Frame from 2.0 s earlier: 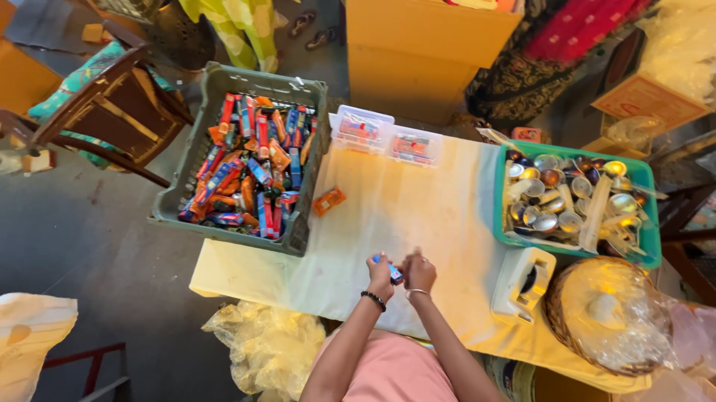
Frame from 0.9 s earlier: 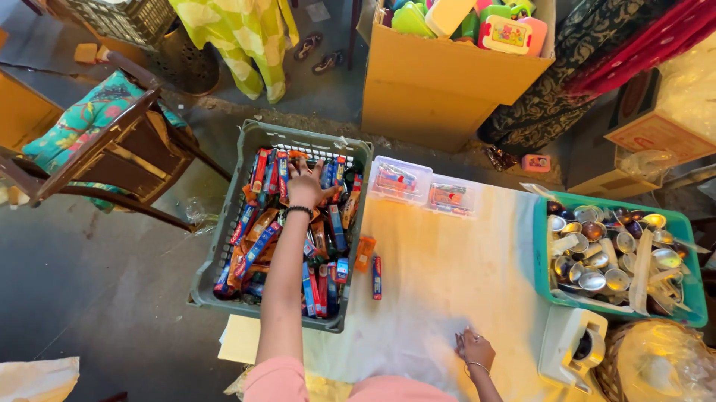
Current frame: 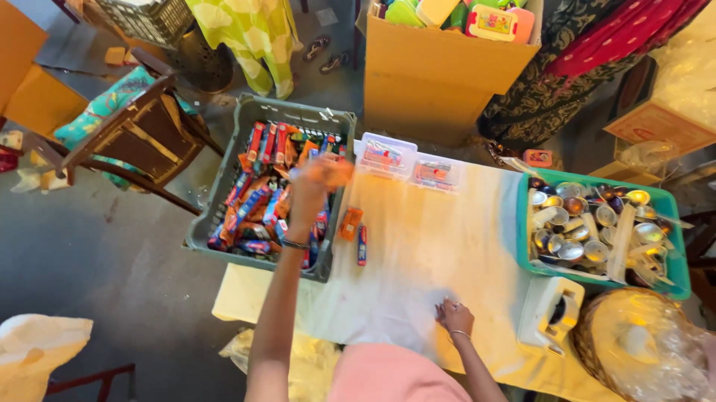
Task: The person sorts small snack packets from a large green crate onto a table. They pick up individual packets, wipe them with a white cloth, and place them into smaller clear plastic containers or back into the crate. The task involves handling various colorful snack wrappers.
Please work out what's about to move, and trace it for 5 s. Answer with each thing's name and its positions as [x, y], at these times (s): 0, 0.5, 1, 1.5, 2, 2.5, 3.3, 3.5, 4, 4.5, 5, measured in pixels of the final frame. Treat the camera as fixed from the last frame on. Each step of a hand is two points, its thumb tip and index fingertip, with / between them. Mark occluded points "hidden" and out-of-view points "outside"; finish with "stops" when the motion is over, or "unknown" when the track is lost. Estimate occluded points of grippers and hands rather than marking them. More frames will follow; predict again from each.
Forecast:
orange snack packet: [329, 172] [433, 283] [417, 288] [418, 288] [432, 283] [442, 279] [430, 291] [435, 311] [441, 298] [435, 299] [424, 299]
small stained wiping cloth: [442, 312] [450, 320] [431, 271] [426, 273] [451, 295] [450, 300] [425, 293] [432, 280] [451, 294] [459, 312] [440, 289]
left hand: [332, 175]/[339, 167] [422, 293]/[417, 272] [406, 313]/[416, 291] [409, 313]/[418, 290] [410, 313]/[419, 288] [407, 320]/[425, 296] [403, 320]/[416, 302] [403, 322]/[420, 302] [406, 325]/[429, 306] [407, 325]/[429, 303] [403, 324]/[419, 302]
right hand: [445, 296]/[443, 309] [455, 304]/[449, 314] [434, 274]/[434, 259] [425, 277]/[428, 263] [453, 287]/[455, 278] [447, 292]/[452, 288] [427, 287]/[434, 281] [427, 271]/[435, 280] [444, 296]/[444, 291] [456, 301]/[456, 299] [430, 287]/[451, 276]

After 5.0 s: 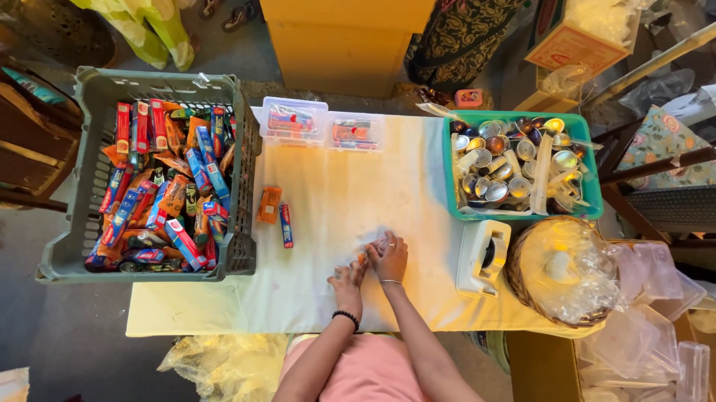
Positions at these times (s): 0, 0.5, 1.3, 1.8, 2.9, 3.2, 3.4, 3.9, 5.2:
orange snack packet: [365, 258] [368, 260] [376, 215] [374, 226] [356, 235] [356, 231] [353, 242] [361, 242] [359, 249]
small stained wiping cloth: [377, 246] [386, 271] [398, 258] [377, 207] [396, 248] [351, 235] [349, 232] [370, 215] [368, 231]
left hand: [348, 287]/[362, 261] [343, 287]/[365, 258] [349, 254]/[365, 227] [349, 255]/[368, 229] [341, 272]/[352, 243] [347, 271]/[349, 259] [346, 274]/[347, 270] [344, 272]/[348, 252] [343, 279]/[359, 257]
right hand: [367, 245]/[387, 230] [379, 263]/[381, 264] [397, 245]/[403, 245] [367, 211]/[382, 194] [395, 246]/[398, 239] [348, 242]/[347, 223] [337, 236]/[360, 206] [362, 216]/[374, 217] [373, 230]/[378, 231]

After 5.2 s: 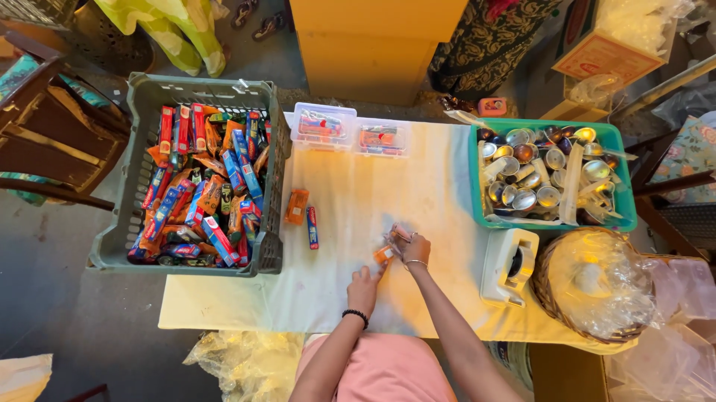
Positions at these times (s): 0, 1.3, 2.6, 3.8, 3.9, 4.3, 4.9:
orange snack packet: [385, 254] [380, 263] [378, 263] [364, 246] [358, 244] [363, 247] [357, 239]
small stained wiping cloth: [395, 237] [386, 237] [389, 241] [369, 243] [379, 237] [362, 234] [359, 231]
left hand: [369, 283]/[386, 262] [367, 286]/[378, 275] [377, 257]/[378, 246] [355, 229]/[366, 226] [343, 226]/[361, 225] [350, 229]/[377, 220] [349, 230]/[366, 225]
right hand: [399, 236]/[404, 237] [379, 242]/[387, 245] [378, 237]/[391, 224] [372, 251]/[373, 240] [378, 243]/[381, 234] [356, 229]/[356, 216] [350, 239]/[357, 211]

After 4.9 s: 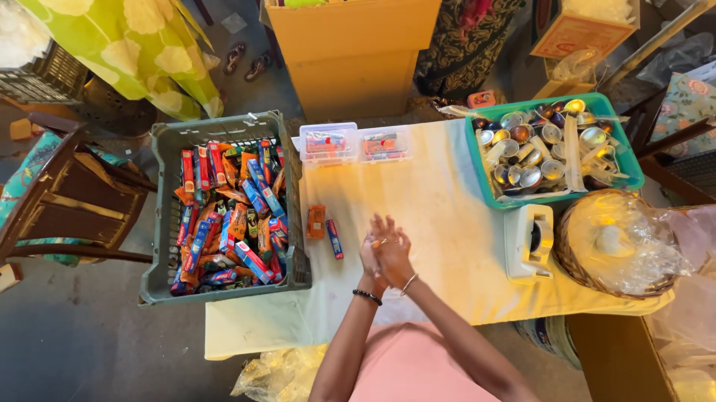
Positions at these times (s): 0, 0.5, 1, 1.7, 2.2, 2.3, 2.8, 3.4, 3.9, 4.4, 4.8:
orange snack packet: [378, 245] [370, 255] [390, 261] hidden hidden hidden [385, 233] [380, 237] [375, 241] stops
small stained wiping cloth: [378, 237] [363, 250] [384, 232] [358, 256] [351, 264] [353, 259] [395, 230] [377, 235] [424, 231] [408, 272] [402, 275]
left hand: [369, 238]/[384, 230] [369, 239]/[389, 222] [384, 241]/[394, 242] [350, 239]/[381, 225] [349, 241]/[372, 228] [348, 243]/[378, 227] [373, 235]/[389, 227] [372, 233]/[392, 225] [371, 234]/[377, 228] stops
right hand: [371, 246]/[373, 219] [365, 251]/[365, 224] [391, 201]/[395, 224] [354, 255]/[341, 240] [345, 261]/[341, 252] [344, 259]/[345, 257] [394, 213]/[394, 228] [375, 216]/[378, 227] [438, 203]/[427, 212] [400, 245]/[391, 248] [388, 255]/[391, 256]

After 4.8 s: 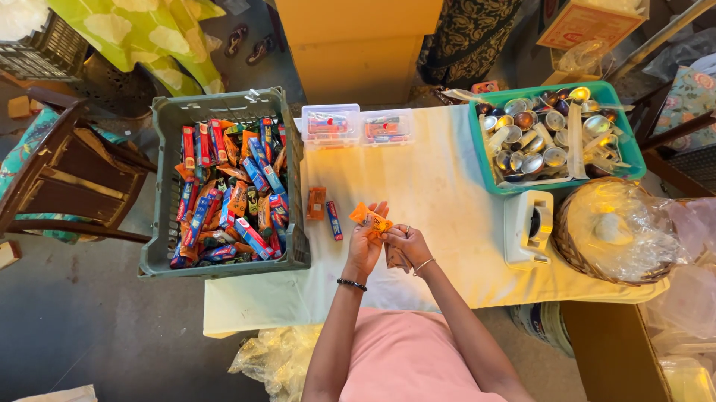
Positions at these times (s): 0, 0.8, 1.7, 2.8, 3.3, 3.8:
orange snack packet: [370, 220] [373, 220] [372, 224] [372, 236] [377, 232] [361, 227]
small stained wiping cloth: [397, 255] [397, 257] [395, 263] [395, 266] [391, 275] [395, 269]
left hand: [369, 216]/[375, 204] [368, 214]/[376, 205] [349, 210]/[365, 201] [360, 212]/[366, 211] [363, 208]/[372, 207] [341, 216]/[357, 204]
right hand: [384, 234]/[387, 236] [384, 237]/[386, 239] [379, 245]/[379, 244] [384, 242]/[392, 255] [378, 251]/[383, 262] [389, 245]/[391, 256]

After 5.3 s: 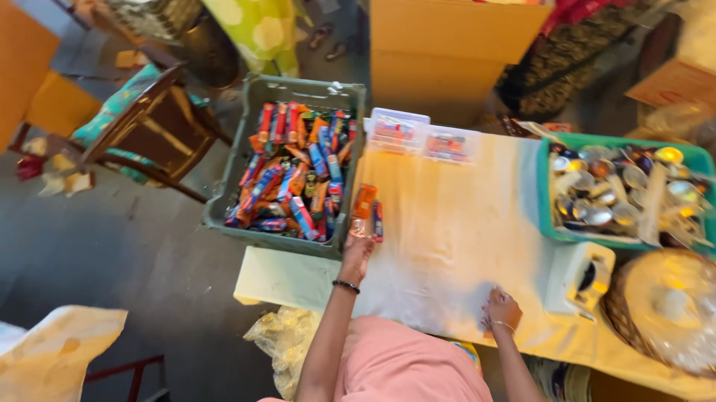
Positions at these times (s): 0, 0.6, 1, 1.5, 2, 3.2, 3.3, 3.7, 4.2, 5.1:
small stained wiping cloth: [489, 318] [489, 317] [490, 315] [466, 268] [467, 249] [454, 260] [450, 253] [454, 244] [450, 253] [434, 252]
dark green bottle-shaped packet: [309, 185] [300, 176] [294, 168] [414, 210] [470, 255] [444, 231] [433, 227] [431, 227] [428, 226] [459, 220]
left hand: [369, 237]/[362, 226] [324, 179]/[320, 176] [305, 162]/[295, 160] [386, 213]/[395, 206] [455, 265]/[462, 279] [442, 253]/[454, 256] [433, 248]/[445, 248] [427, 244]/[442, 249] [422, 240]/[439, 242] [441, 236]/[437, 234]
right hand: [494, 287]/[489, 295] [496, 288]/[492, 299] [502, 289]/[490, 298] [492, 246]/[474, 235] [468, 231]/[465, 231] [459, 236]/[465, 214] [451, 246]/[465, 218] [460, 247]/[463, 243] [461, 259]/[462, 259] [442, 263]/[439, 255]

